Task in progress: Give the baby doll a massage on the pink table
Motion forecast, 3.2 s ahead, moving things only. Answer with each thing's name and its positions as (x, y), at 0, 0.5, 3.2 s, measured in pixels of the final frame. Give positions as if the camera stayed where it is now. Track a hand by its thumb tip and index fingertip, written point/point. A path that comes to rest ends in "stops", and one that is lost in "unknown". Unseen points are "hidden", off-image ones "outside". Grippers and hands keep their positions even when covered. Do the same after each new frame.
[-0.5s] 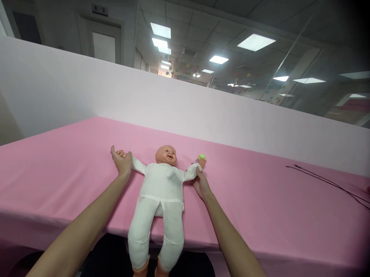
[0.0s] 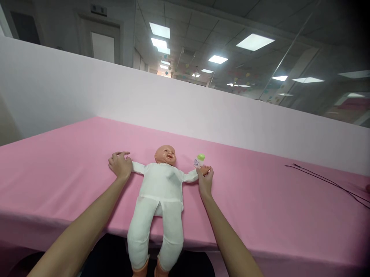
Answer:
left hand: (126, 158)/(129, 154) (145, 161)/(151, 158) unknown
right hand: (198, 167)/(208, 165) (197, 173)/(198, 169) (203, 168)/(203, 175)

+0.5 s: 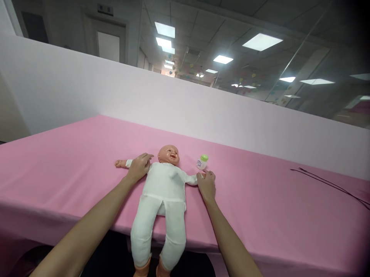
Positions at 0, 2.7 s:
right hand: (200, 174)/(202, 170) (207, 170)/(207, 176)

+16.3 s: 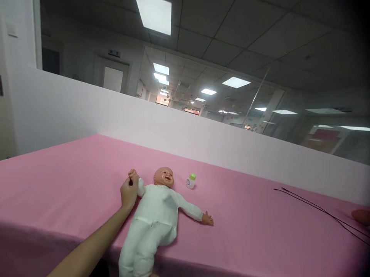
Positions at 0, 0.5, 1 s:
left hand: (136, 176)/(138, 182) (146, 182)/(145, 187) (143, 181)/(141, 186)

